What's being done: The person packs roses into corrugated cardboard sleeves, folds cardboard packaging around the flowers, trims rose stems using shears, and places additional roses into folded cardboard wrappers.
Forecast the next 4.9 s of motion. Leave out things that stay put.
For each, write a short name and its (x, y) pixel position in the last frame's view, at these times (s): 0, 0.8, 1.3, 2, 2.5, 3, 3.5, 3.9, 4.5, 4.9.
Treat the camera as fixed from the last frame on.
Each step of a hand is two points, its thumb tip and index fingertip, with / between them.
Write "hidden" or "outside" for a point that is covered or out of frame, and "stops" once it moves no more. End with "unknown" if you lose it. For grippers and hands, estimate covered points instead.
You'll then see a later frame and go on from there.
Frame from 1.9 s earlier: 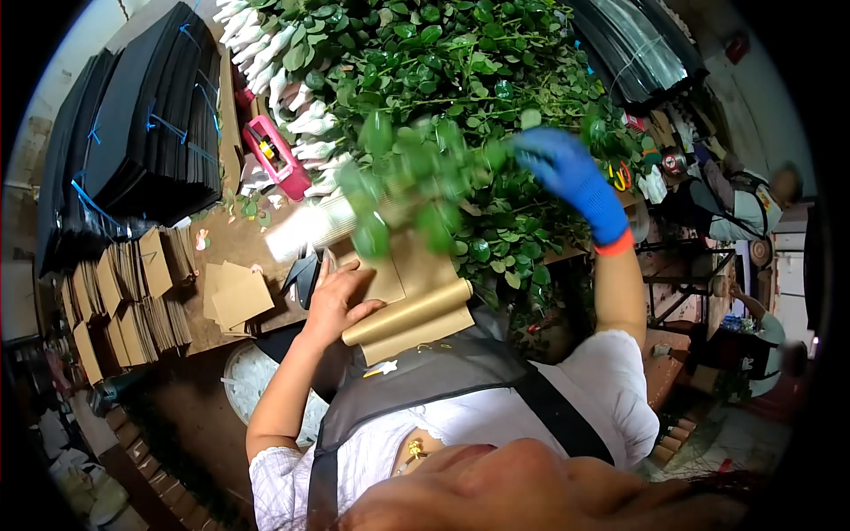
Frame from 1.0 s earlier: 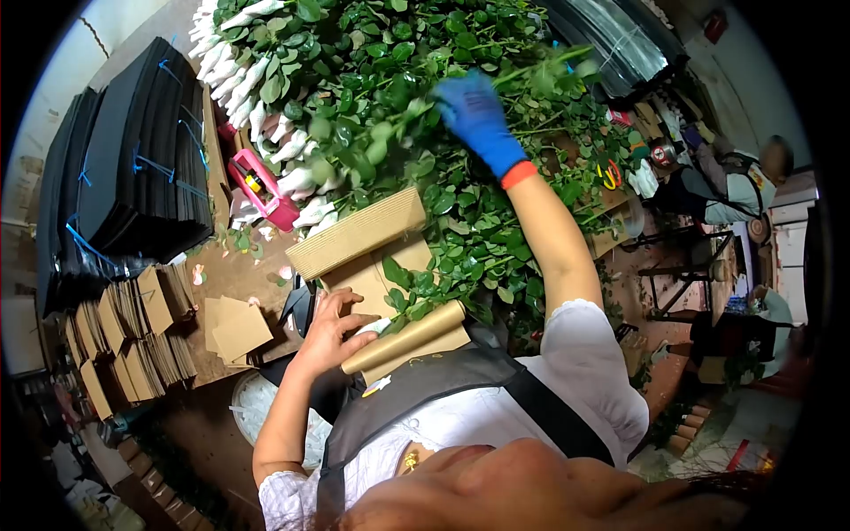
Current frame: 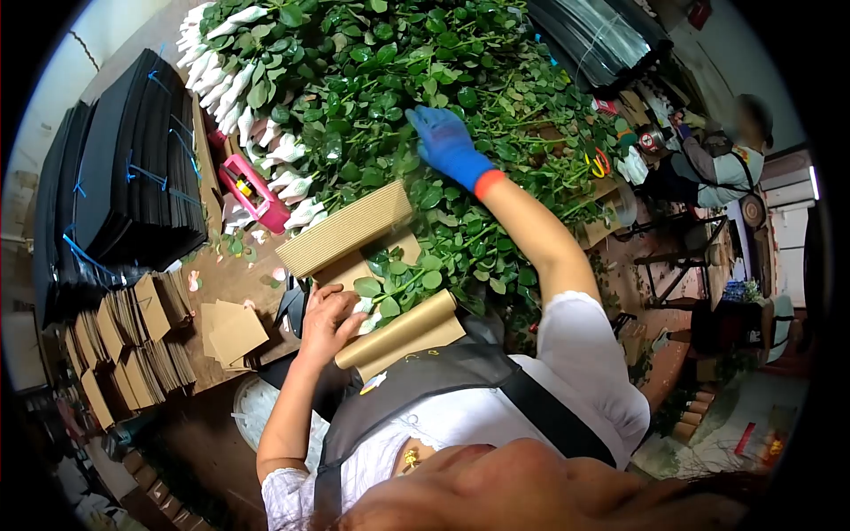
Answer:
leafy long-stemmed rose: (392, 149) (445, 259) (447, 254) hidden hidden hidden hidden hidden hidden hidden
leafy long-stemmed rose: hidden hidden hidden (402, 146) (381, 108) (445, 238) (434, 242) stops
leafy long-stemmed rose: hidden hidden hidden hidden hidden hidden hidden (376, 137) (379, 155) (379, 140)
left hand: (366, 319)/(355, 300) (359, 313)/(346, 284) (361, 312)/(347, 280) (353, 293)/(348, 282) (352, 294)/(350, 286) (354, 299)/(325, 269) (356, 297)/(343, 269) stops
right hand: (419, 130)/(412, 117) (486, 255)/(469, 235) (484, 217)/(487, 210) (431, 152)/(431, 145) (436, 103)/(427, 92) (488, 219)/(474, 207) (474, 181)/(467, 168) (409, 105)/(395, 97) (417, 155)/(415, 150) (412, 137)/(405, 131)

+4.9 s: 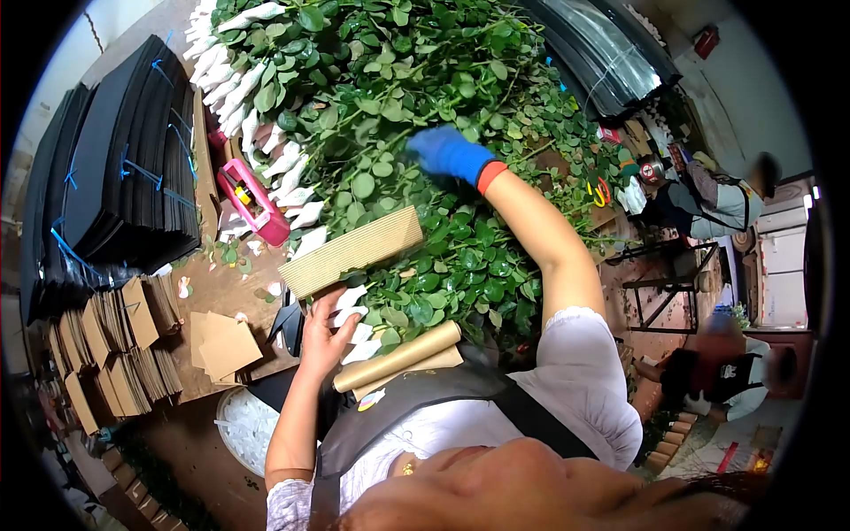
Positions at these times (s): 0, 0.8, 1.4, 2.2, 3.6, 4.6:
leafy long-stemmed rose: (388, 157) (433, 236) (429, 260) (424, 257) (430, 266) (404, 282)
white foam bud net: hidden (316, 313) (341, 295) (316, 312) hidden hidden
white foam bud net: hidden hidden (355, 307) (355, 307) (307, 364) hidden
white foam bud net: hidden hidden (354, 332) (354, 332) (354, 332) (330, 393)
left hand: (358, 318)/(343, 290) (358, 316)/(344, 292) (354, 314)/(343, 296) (329, 304)/(325, 308) (289, 340)/(289, 352) (350, 348)/(347, 360)
right hand: (422, 157)/(416, 150) (528, 228)/(500, 198) (376, 283)/(387, 270) (377, 282)/(388, 273) (376, 319)/(383, 277) (384, 343)/(388, 329)

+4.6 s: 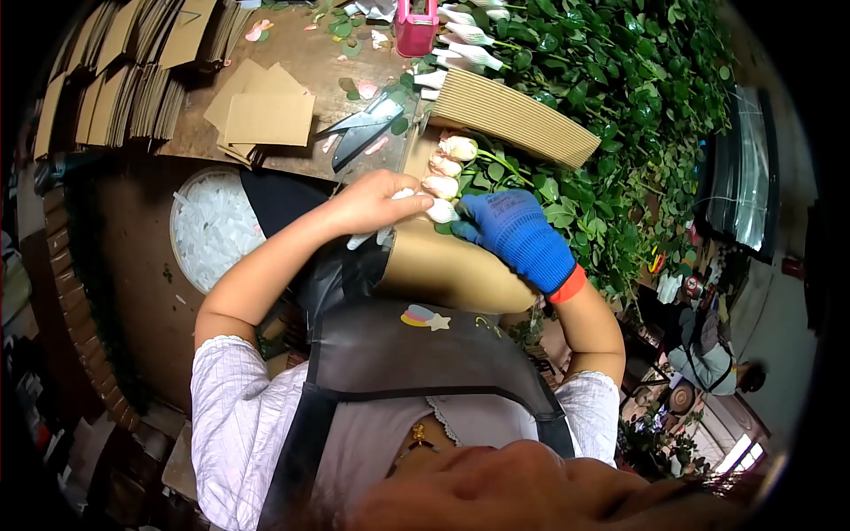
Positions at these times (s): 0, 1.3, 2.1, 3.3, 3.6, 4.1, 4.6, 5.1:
corrugated cardboard wrapper: (452, 250) (452, 250) (452, 250) (452, 250) (452, 250) (452, 250) (491, 226) (478, 187)
leafy long-stemmed rose: (542, 189) (542, 189) (540, 190) (551, 199) (551, 203) (552, 204) hidden hidden
left hand: (430, 205)/(411, 214) (430, 223)/(430, 150) (440, 201)/(433, 161) (449, 164)/(432, 154) (454, 171)/(437, 153) (451, 165)/(436, 152) (439, 162)/(432, 143) (463, 204)/(484, 168)
right hand: (459, 226)/(471, 216) (461, 220)/(467, 212) (466, 188)/(472, 187) (479, 166)/(490, 159) (468, 157)/(472, 154) (539, 243)/(541, 243) (574, 326)/(574, 281) (489, 218)/(511, 193)

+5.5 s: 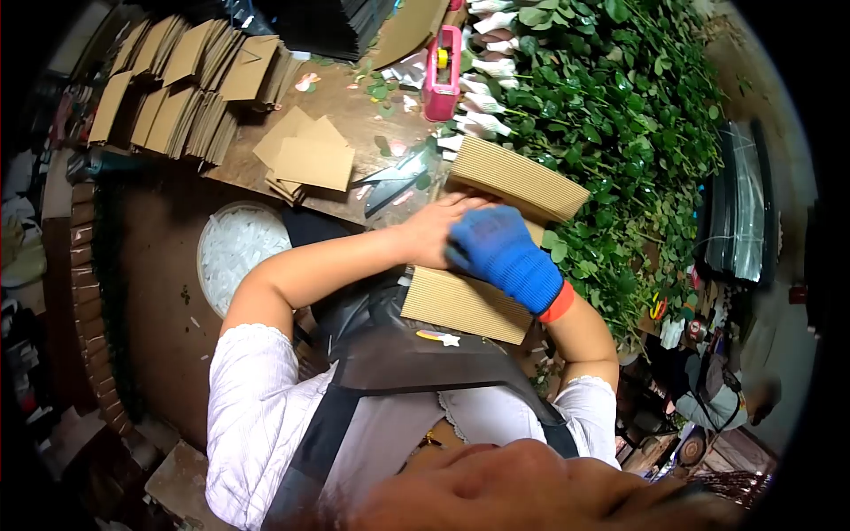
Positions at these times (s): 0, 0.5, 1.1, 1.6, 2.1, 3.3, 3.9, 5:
corrugated cardboard wrapper: (486, 236) (496, 235) (487, 254) (490, 246) (483, 239) (490, 241) (498, 237) (502, 238)
square cardboard insert: (313, 163) (313, 146) (440, 206) (465, 234) (531, 243) stops
square cardboard insert: (316, 133) (303, 160) (399, 147) stops
leafy long-stemmed rose: hidden hidden hidden hidden (571, 179) (542, 288) (543, 291) hidden
leafy long-stemmed rose: hidden hidden hidden hidden hidden hidden (577, 191) (551, 278)
left hand: (477, 253)/(497, 213) (478, 257)/(498, 216) (479, 256)/(496, 217) (444, 234)/(457, 226) (456, 255)/(466, 247) (447, 268)/(459, 245) (450, 273)/(459, 256) (447, 272)/(465, 243)
right hand: (454, 250)/(463, 237) (351, 152)/(345, 139) (473, 225)/(480, 215) (480, 250)/(488, 266) (587, 198)/(587, 198) (569, 309)/(575, 297) (587, 219)/(587, 214) (568, 304)/(565, 281)

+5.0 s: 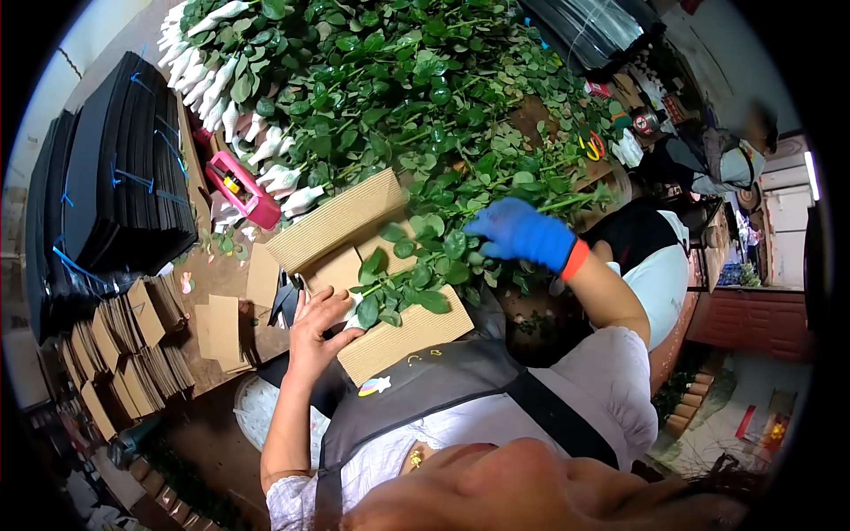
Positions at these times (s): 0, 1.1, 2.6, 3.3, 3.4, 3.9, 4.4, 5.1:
corrugated cardboard wrapper: (369, 272) (362, 255) stops
leafy long-stemmed rose: hidden (367, 171) (436, 252) (436, 252) (436, 252) hidden hidden hidden
leafy long-stemmed rose: hidden hidden hidden (416, 166) (414, 148) (427, 236) (432, 225) (431, 227)
left hand: (360, 333)/(350, 303) (361, 335)/(351, 302) (350, 313)/(334, 279) (342, 299)/(337, 288) (342, 300)/(339, 289) (343, 302)/(309, 266) (344, 300)/(329, 273) (347, 297)/(329, 265)
right hand: (487, 250)/(468, 235) (399, 163)/(395, 160) (437, 177)/(424, 153) (434, 174)/(424, 163) (435, 150)/(420, 139) (452, 221)/(427, 216) (450, 231)/(432, 218) (402, 53)/(397, 41)

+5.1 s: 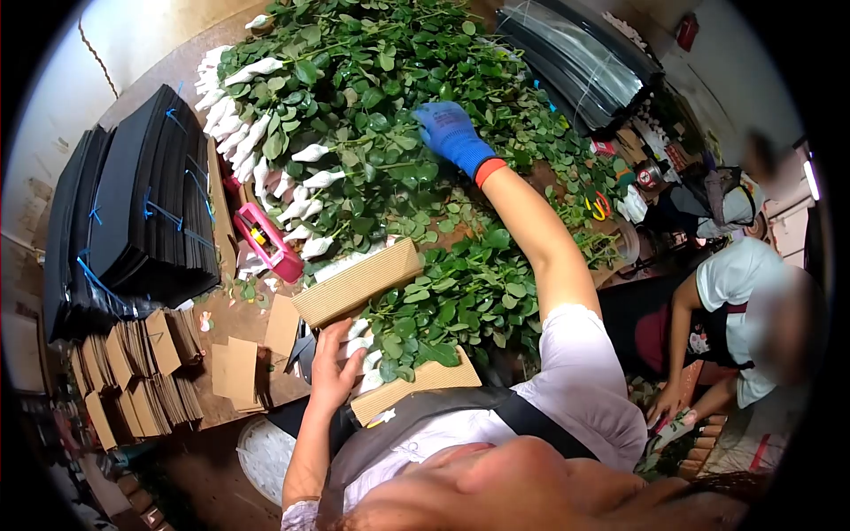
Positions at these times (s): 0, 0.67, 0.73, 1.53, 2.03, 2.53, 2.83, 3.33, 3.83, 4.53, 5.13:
leafy long-stemmed rose: (412, 157) (406, 174) (404, 175) (389, 212) (424, 296) (434, 283) (428, 272) (431, 271) (427, 275) (414, 290) (414, 290)
white foam bud net: (323, 179) (338, 224) (337, 221) (269, 282) (348, 327) (349, 317) (312, 335) (323, 355) hidden hidden hidden
white foam bud net: hidden hidden hidden hidden hidden (333, 349) (333, 349) (335, 340) (332, 371) hidden hidden
white foam bud net: hidden hidden hidden hidden hidden (363, 341) (363, 341) (363, 341) (363, 341) (367, 359) (344, 421)
left hand: (364, 353)/(349, 322) (365, 352)/(349, 320) (365, 352)/(349, 320) (362, 353)/(342, 320) (362, 352)/(339, 320) (337, 328)/(332, 330) (292, 351)/(305, 358) (326, 344)/(333, 351) (344, 356)/(341, 366) (346, 374)/(348, 380) (363, 392)/(353, 390)
right hand: (422, 124)/(417, 113) (421, 152)/(418, 129) (420, 152)/(416, 128) (467, 194)/(441, 179) (450, 293)/(431, 265) (372, 314)/(383, 303) (372, 314)/(381, 303) (379, 318)/(383, 302) (379, 333)/(382, 310) (399, 342)/(402, 337) (393, 377)/(395, 361)

